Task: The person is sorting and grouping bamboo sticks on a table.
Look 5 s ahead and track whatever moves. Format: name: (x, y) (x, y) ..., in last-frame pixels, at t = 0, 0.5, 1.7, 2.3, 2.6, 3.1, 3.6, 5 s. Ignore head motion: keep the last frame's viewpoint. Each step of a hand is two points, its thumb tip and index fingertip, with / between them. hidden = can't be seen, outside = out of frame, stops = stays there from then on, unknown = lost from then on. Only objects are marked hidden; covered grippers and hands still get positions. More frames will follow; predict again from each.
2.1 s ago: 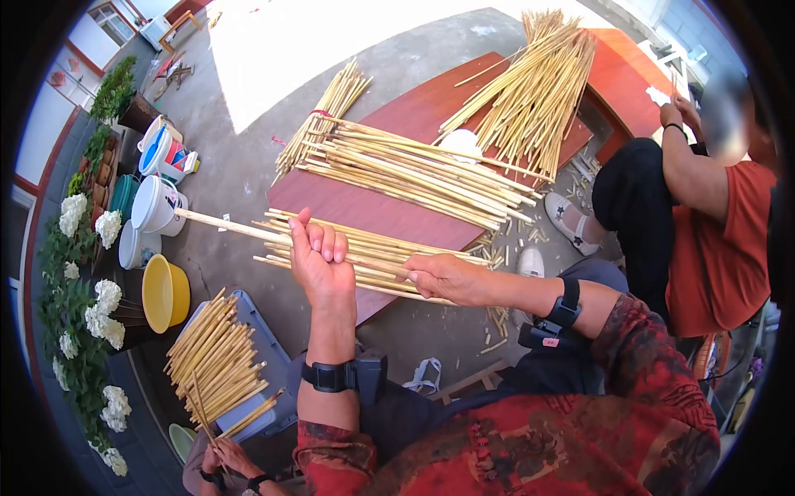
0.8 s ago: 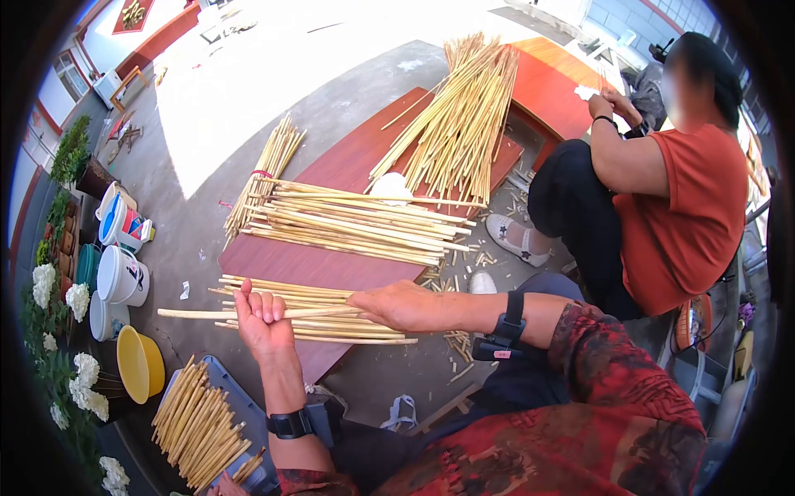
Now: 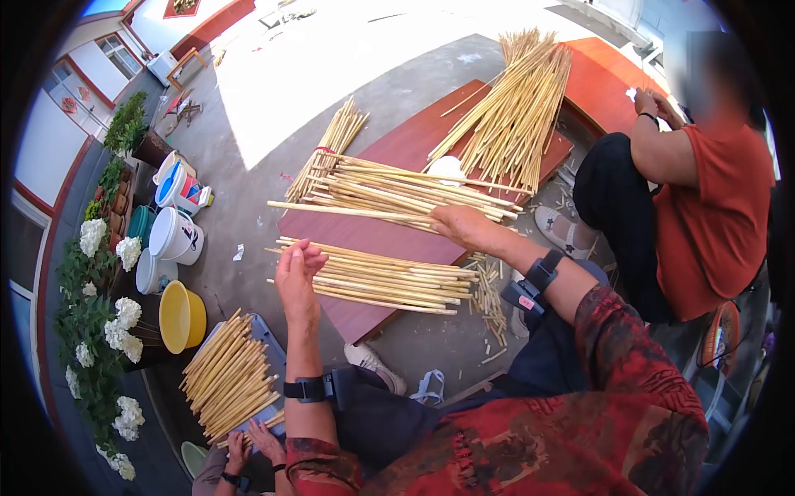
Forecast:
long pale bamboo stick: (388, 216) (370, 247) (370, 253) hidden hidden hidden hidden hidden
long yellow bamboo stick: hidden hidden hidden hidden hidden (409, 197) (338, 216) (358, 224)
left hand: (319, 245)/(330, 239) (399, 268)/(392, 265) (375, 265)/(371, 259) (378, 266)/(372, 261) (379, 265)/(373, 264) (378, 267)/(372, 262) (340, 215)/(352, 213) (386, 218)/(393, 215)
right hand: (440, 236)/(441, 230) (416, 257)/(416, 253) (395, 268)/(397, 246) (446, 214)/(443, 208) (446, 215)/(443, 210) (448, 205)/(440, 199) (399, 242)/(406, 234) (437, 242)/(435, 235)

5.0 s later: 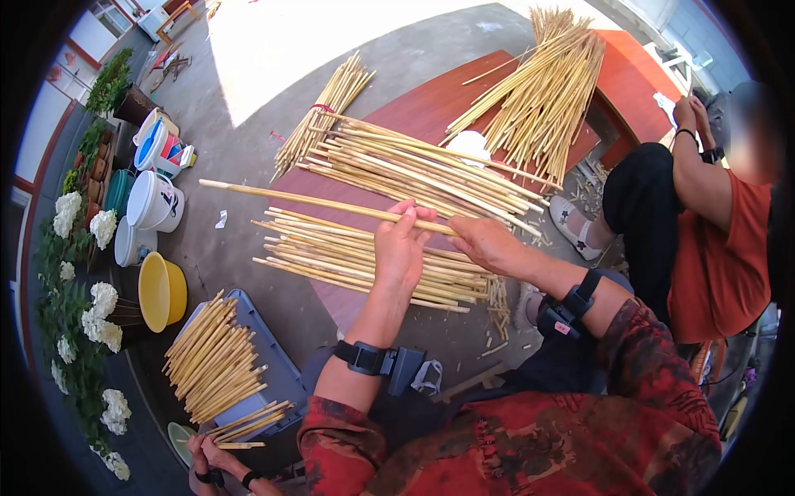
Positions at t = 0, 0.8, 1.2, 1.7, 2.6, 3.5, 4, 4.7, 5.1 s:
long yellow bamboo stick: (363, 211) (414, 250) (422, 250) (376, 250) (383, 234) (362, 255) (372, 240) (355, 246) (333, 232)
left hand: (399, 206)/(406, 203) (337, 236)/(345, 236) (343, 241)/(348, 236) (266, 241)/(277, 227) (327, 221)/(333, 211) (255, 233)/(271, 220) (358, 229)/(375, 226) (368, 232)/(381, 227) (342, 220)/(360, 218)
right hand: (456, 237)/(453, 228) (445, 262)/(441, 256) (430, 262)/(425, 254) (449, 264)/(444, 258) (452, 253)/(446, 244) (455, 277)/(452, 266) (446, 268)/(437, 256) (427, 276)/(423, 264) (403, 282)/(412, 281)

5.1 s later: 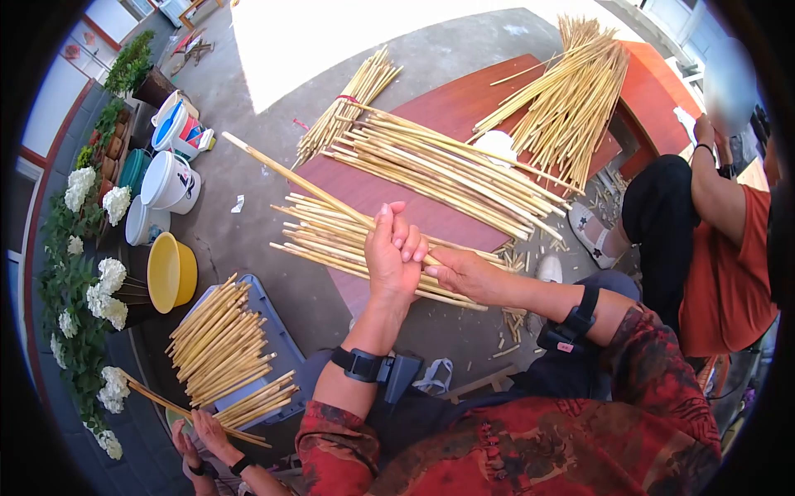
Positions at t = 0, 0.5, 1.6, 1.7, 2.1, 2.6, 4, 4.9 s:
long yellow bamboo stick: (363, 219) (422, 238) (392, 233) (391, 226) (427, 235) (385, 230) (360, 242) (452, 246)
left hand: (372, 208)/(391, 208) (249, 231)/(259, 223) (257, 222)/(275, 209) (288, 210)/(307, 200) (370, 198)/(389, 199) (245, 235)/(259, 223) (250, 231)/(264, 228) (280, 212)/(297, 204)
right hand: (431, 275)/(438, 275) (515, 236)/(518, 227) (488, 240)/(486, 228) (479, 244)/(471, 228) (436, 252)/(442, 240) (497, 233)/(497, 223) (494, 240)/(495, 231) (477, 262)/(478, 251)

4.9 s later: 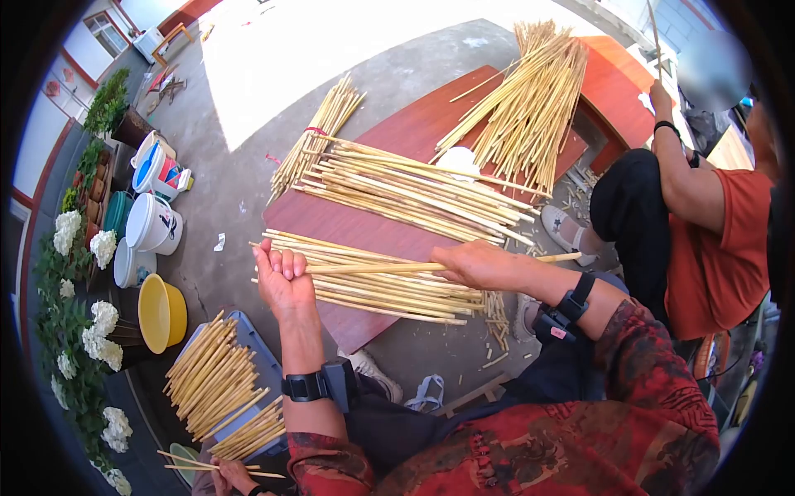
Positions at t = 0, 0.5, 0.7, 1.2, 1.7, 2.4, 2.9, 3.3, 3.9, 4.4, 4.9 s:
long yellow bamboo stick: (416, 267) (429, 255) (428, 250) (434, 251) (411, 259) (411, 265) (393, 268) (352, 269) (333, 269) (334, 264) (353, 237)
left hand: (253, 251)/(267, 242) (254, 255)/(269, 238) (283, 240)/(289, 225) (318, 250)/(323, 228) (355, 256)/(353, 237) (276, 258)/(275, 241) (254, 274)/(248, 257) (333, 248)/(341, 235) (290, 248)/(312, 240) (290, 245)/(298, 239) (298, 245)/(299, 237)
right hand: (442, 279)/(443, 268) (457, 264)/(453, 253) (454, 261)/(456, 253) (452, 261)/(452, 252) (446, 272)/(452, 263) (452, 277)/(457, 268) (459, 273)/(464, 266) (428, 289)/(431, 279) (432, 286)/(434, 277) (440, 287)/(442, 281) (439, 266)/(433, 257)

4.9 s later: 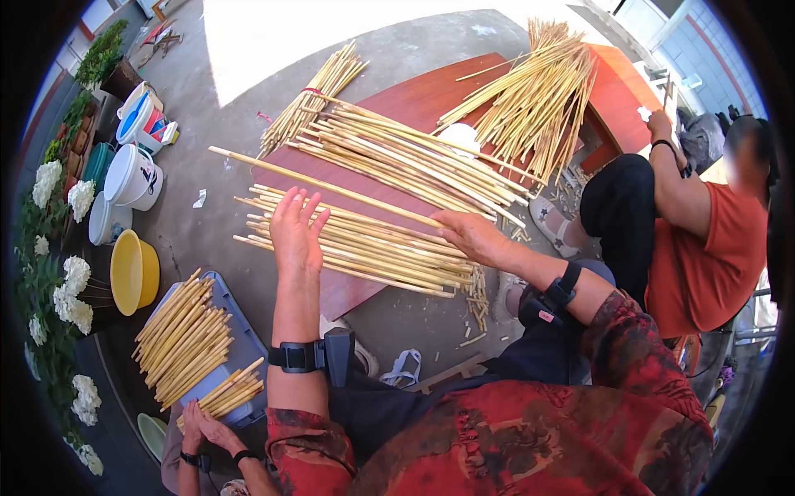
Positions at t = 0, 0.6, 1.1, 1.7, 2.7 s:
long yellow bamboo stick: (354, 195) (370, 225) hidden hidden hidden
left hand: (298, 195)/(297, 189) (286, 199)/(293, 191) (224, 208)/(232, 197) (247, 199)/(257, 190) (284, 189)/(292, 182)
right hand: (440, 233)/(434, 223) (443, 249)/(437, 239) (443, 250)/(439, 241) (448, 256)/(440, 247) (459, 218)/(455, 212)

